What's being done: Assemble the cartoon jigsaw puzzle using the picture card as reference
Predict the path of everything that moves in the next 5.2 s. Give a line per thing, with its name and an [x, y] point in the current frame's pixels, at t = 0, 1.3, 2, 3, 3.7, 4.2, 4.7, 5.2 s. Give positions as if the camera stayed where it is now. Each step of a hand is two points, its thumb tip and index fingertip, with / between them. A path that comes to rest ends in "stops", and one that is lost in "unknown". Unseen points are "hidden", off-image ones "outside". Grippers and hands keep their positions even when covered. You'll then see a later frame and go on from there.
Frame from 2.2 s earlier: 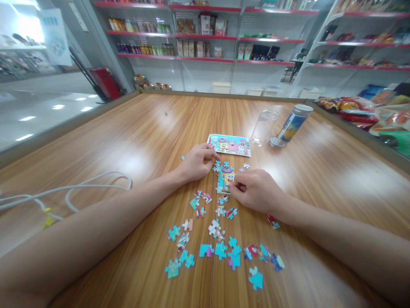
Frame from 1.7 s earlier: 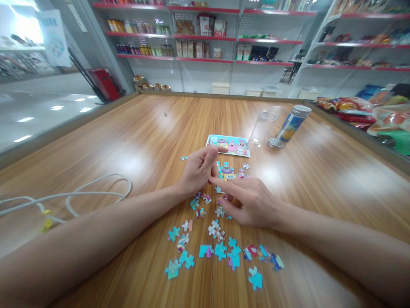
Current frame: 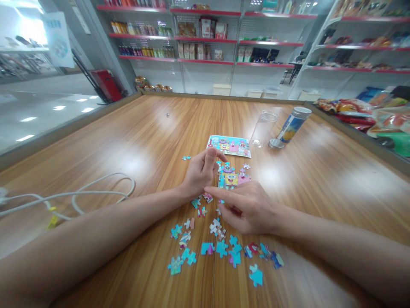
left hand: [216, 149]/[224, 163] [216, 147]/[221, 157] [221, 154]/[219, 162] [227, 159]/[221, 165] [218, 152]/[221, 159] [219, 153]/[223, 161] [219, 161]/[223, 160] [221, 165]/[225, 163]
right hand: [225, 205]/[209, 192] [231, 183]/[226, 178] [232, 182]/[226, 178] [232, 182]/[234, 186] [232, 182]/[232, 183] [233, 181]/[230, 180] [238, 176]/[235, 171] [237, 177]/[237, 176]

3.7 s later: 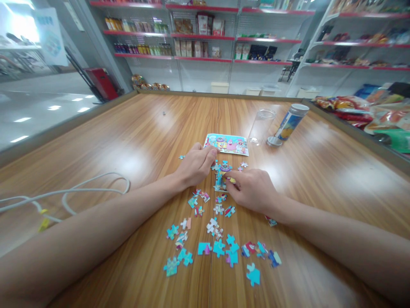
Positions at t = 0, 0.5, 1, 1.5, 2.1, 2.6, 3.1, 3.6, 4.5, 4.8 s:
left hand: [215, 151]/[219, 158] [216, 151]/[220, 159] [216, 160]/[220, 158] [218, 163]/[222, 162] [220, 168]/[224, 166] [224, 177]/[226, 173] stops
right hand: [229, 181]/[229, 182] [230, 180]/[228, 179] [236, 175]/[233, 170] [235, 176]/[234, 175] [235, 176]/[235, 175] [234, 177]/[231, 174] [235, 178]/[236, 182] [235, 177]/[231, 178] stops

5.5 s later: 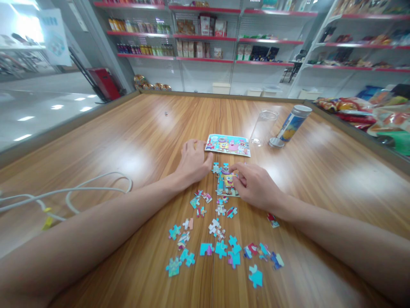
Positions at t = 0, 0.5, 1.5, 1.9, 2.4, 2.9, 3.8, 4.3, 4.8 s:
left hand: [210, 154]/[207, 146] [201, 158]/[203, 154] [210, 160]/[209, 158] [211, 160]/[213, 158] [212, 160]/[218, 155] [208, 162]/[217, 157] [215, 159]/[215, 155] [214, 160]/[213, 159] [212, 160]/[211, 156]
right hand: [236, 178]/[230, 173] [236, 179]/[230, 173] [236, 178]/[231, 174] [236, 178]/[230, 174] [236, 178]/[230, 174] [235, 178]/[230, 175] [235, 178]/[230, 175] [231, 181]/[223, 179] [235, 181]/[223, 178]

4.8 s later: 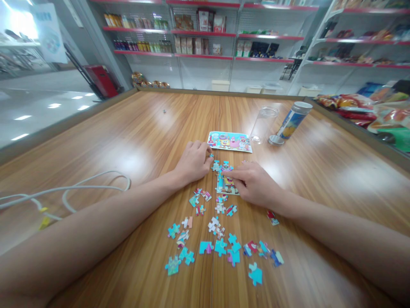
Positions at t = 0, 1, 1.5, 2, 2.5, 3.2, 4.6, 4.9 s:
turquoise jigsaw piece: [211, 156] [215, 153] [221, 159] [228, 167] [228, 167] [214, 156] [219, 167] [219, 167]
left hand: [211, 158]/[210, 154] [218, 156]/[216, 152] [229, 170]/[225, 160] [226, 166]/[223, 165] [226, 167]/[223, 168] [215, 150]/[209, 156] [208, 160]/[220, 164] [206, 161]/[220, 165]
right hand: [234, 179]/[222, 176] [232, 175]/[226, 160] [228, 176]/[225, 166] [231, 172]/[228, 163] [231, 172]/[228, 164] [226, 179]/[224, 171] [229, 178]/[221, 174] [228, 179]/[221, 174]

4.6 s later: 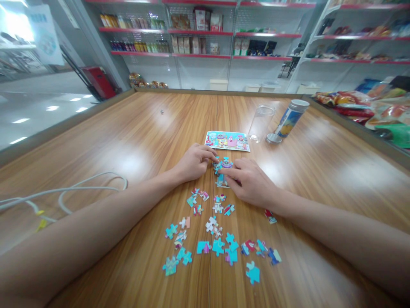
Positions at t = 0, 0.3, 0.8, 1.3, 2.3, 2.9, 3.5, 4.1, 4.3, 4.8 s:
left hand: [206, 159]/[218, 164] [204, 160]/[218, 164] [214, 163]/[217, 166] [216, 164]/[217, 166] [209, 161]/[216, 164] [203, 162]/[217, 169] [207, 163]/[217, 172] [205, 163]/[216, 171] [207, 163]/[215, 172] [221, 179]/[227, 176]
right hand: [227, 177]/[219, 174] [226, 178]/[219, 173] [225, 181]/[218, 175] [226, 180]/[218, 176] [228, 176]/[224, 173] [229, 176]/[224, 173] [229, 175]/[223, 173] [237, 170]/[236, 174] [239, 169]/[236, 171] [238, 170]/[232, 172]

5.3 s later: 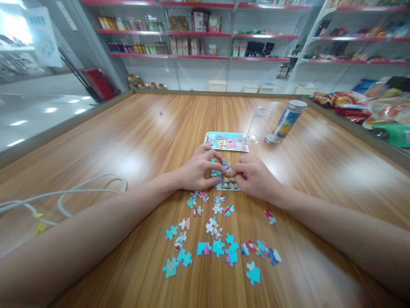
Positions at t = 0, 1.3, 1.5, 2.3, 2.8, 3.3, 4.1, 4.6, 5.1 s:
left hand: [221, 180]/[226, 176] [221, 179]/[223, 178] [221, 179]/[226, 177] [219, 180]/[227, 179] [225, 196]/[228, 181] [226, 193]/[227, 180] [205, 144]/[207, 148] [212, 149]/[212, 153] [215, 157]/[215, 159]
right hand: [238, 173]/[233, 179] [237, 174]/[234, 180] [237, 175]/[234, 180] [236, 175]/[228, 177] [237, 174]/[230, 179] [237, 172]/[230, 177] [242, 163]/[236, 165] [238, 172]/[232, 173] [230, 196]/[222, 197]

